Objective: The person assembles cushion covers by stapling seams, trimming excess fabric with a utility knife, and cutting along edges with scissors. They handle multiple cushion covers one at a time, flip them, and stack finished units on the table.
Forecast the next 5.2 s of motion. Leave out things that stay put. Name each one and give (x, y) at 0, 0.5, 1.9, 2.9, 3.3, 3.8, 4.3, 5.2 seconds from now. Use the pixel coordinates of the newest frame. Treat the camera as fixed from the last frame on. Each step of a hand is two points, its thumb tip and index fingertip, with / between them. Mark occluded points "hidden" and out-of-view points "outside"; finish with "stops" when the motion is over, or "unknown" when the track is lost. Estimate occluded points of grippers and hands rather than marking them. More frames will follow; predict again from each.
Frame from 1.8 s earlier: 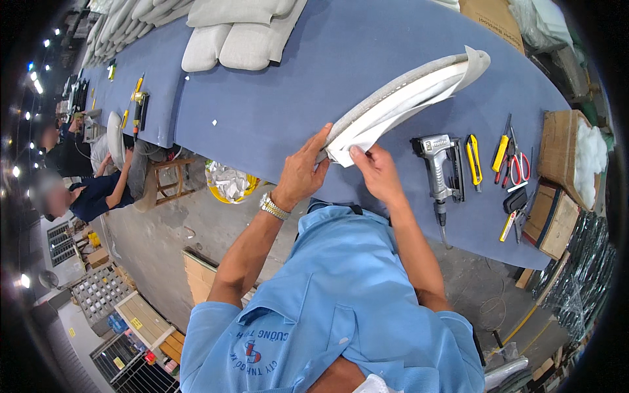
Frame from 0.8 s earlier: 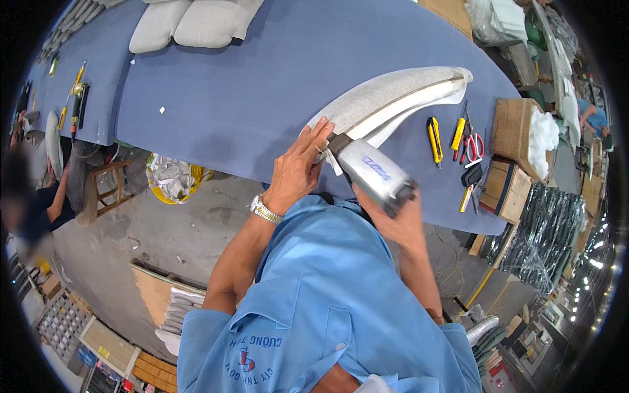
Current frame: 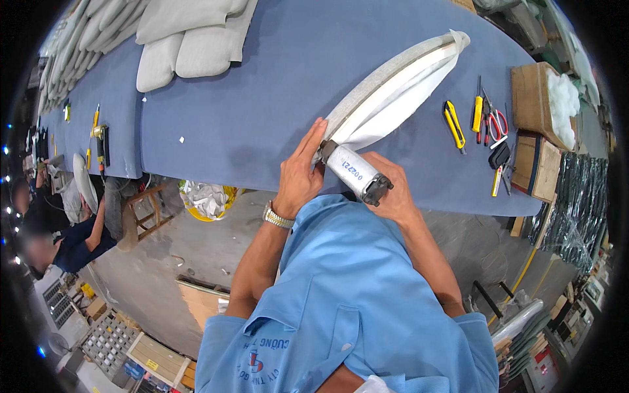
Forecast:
silver pneumatic staple gun: (354, 174) (348, 178) (434, 166) (427, 157) stops
left hand: (314, 163)/(324, 120) (316, 163)/(324, 123) (348, 148)/(330, 123) unknown
right hand: (353, 186)/(351, 160) (347, 195)/(347, 164) (422, 171)/(427, 160) (422, 64)/(450, 38) (299, 76)/(323, 14) (204, 140)/(202, 128) (219, 111)/(226, 110) (241, 159)/(244, 122)

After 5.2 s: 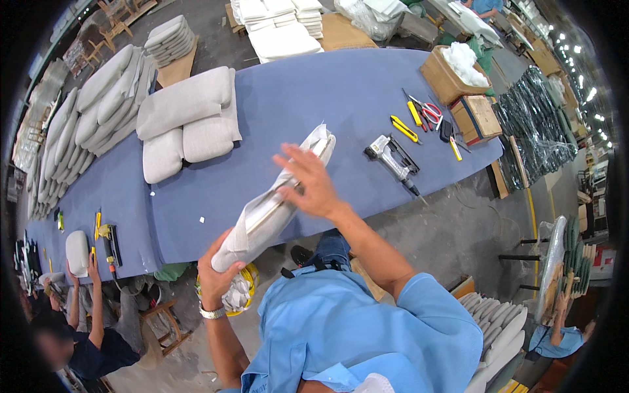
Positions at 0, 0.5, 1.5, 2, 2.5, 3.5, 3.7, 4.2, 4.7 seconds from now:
left hand: (247, 263)/(229, 233) (248, 281)/(228, 261) (304, 228)/(314, 202) (299, 135)/(288, 139) (303, 111)/(292, 120) (303, 137)/(312, 134) (303, 126)/(313, 124) (314, 130)/(320, 124) (294, 121)/(294, 117)
right hand: (281, 188)/(279, 158) (333, 145)/(320, 150) (356, 179)/(359, 175) (348, 127)/(342, 130) (331, 120)/(331, 110) (331, 128)/(329, 126) (318, 118)/(318, 116) (318, 114)/(319, 115) (313, 99)/(316, 107)

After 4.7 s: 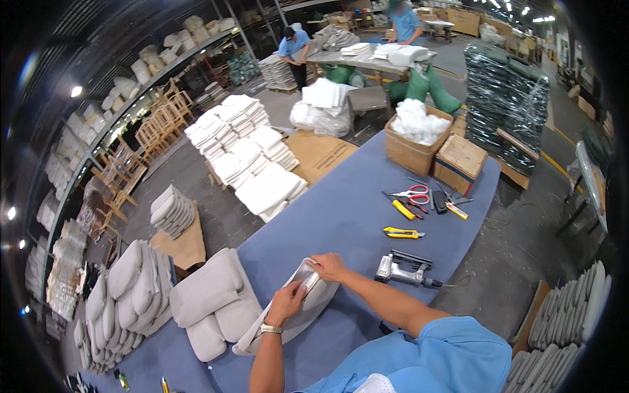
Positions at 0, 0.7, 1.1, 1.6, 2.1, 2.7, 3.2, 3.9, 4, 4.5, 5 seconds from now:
left hand: (299, 289)/(298, 283) (272, 312)/(271, 310) (279, 318)/(278, 312) (268, 323)/(265, 324) (260, 317)/(262, 326) (253, 320)/(260, 327) (275, 340)/(281, 348) (294, 325)/(293, 320) (304, 319)/(293, 307) (330, 377)/(314, 370) outside
right hand: (306, 262)/(312, 264) (265, 302)/(261, 297) (284, 305)/(288, 301) (284, 307)/(291, 303) (302, 300)/(303, 289) (313, 244)/(311, 242) (356, 284)/(353, 282) unknown

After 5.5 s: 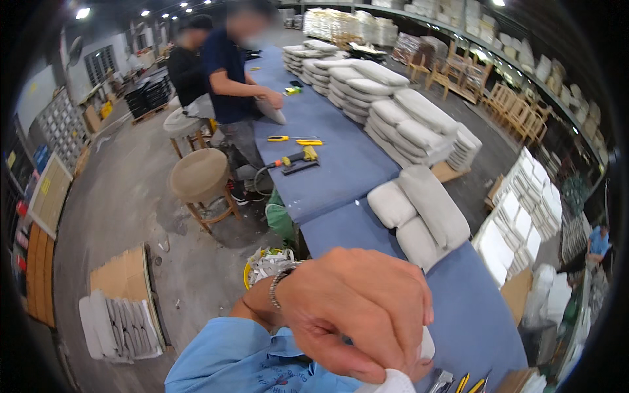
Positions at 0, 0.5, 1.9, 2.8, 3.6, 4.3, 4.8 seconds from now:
red and white scissors: outside outside outside outside outside outside (478, 369)
left hand: (376, 377)/(386, 374) (407, 250)/(407, 248) (393, 259)/(391, 262) (399, 237)/(391, 261) (359, 287)/(361, 270) (332, 295)/(329, 276) (353, 308)/(357, 290)
right hand: (429, 360)/(429, 360) (429, 363)/(431, 363) (417, 366)/(422, 365) (439, 365)/(430, 366) (420, 392)/(432, 392) outside (467, 379)/(480, 377)

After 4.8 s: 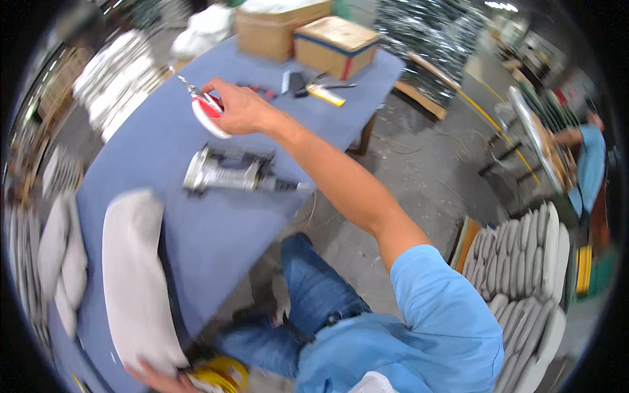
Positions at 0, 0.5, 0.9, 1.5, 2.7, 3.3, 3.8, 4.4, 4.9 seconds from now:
red and white scissors: (204, 104) (214, 214) (210, 228) (210, 228) (100, 316) (96, 322) (94, 326) (90, 226) (120, 172)
left hand: (140, 352)/(122, 348) (188, 361)/(161, 359) (161, 334)/(158, 337) (169, 334)/(157, 333) (85, 310)/(87, 312) (87, 309)/(88, 309) (88, 310)/(89, 313) (93, 321)/(95, 326) (89, 328)/(83, 318)
right hand: (213, 121)/(217, 95) (206, 225)/(197, 207) (205, 237)/(198, 221) (203, 234)/(196, 220) (118, 325)/(104, 295) (114, 328)/(99, 299) (114, 330)/(100, 304) (100, 234)/(98, 208) (122, 182)/(121, 152)

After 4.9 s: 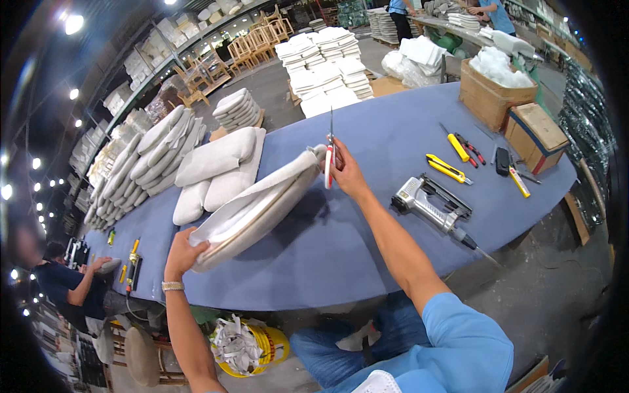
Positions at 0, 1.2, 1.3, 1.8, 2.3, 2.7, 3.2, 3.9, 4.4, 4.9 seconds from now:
red and white scissors: (330, 153) (346, 154) (347, 155) (353, 161) (421, 152) (427, 152) stops
left hand: (207, 244)/(205, 234) (320, 165)/(322, 157) (321, 166)/(323, 158) (332, 176)/(334, 169) (360, 217)/(363, 207) (350, 213)/(350, 198) (333, 222)/(349, 199) (352, 234)/(356, 211) (351, 213)/(357, 200) (356, 204)/(359, 190)
right hand: (322, 162)/(330, 137) (333, 159)/(337, 144) (333, 159)/(337, 144) (341, 164)/(344, 150) (420, 162)/(416, 150) (360, 212)/(349, 193) (348, 205)/(348, 202) (357, 195)/(364, 194) (357, 196)/(359, 192) (366, 204)/(363, 188)

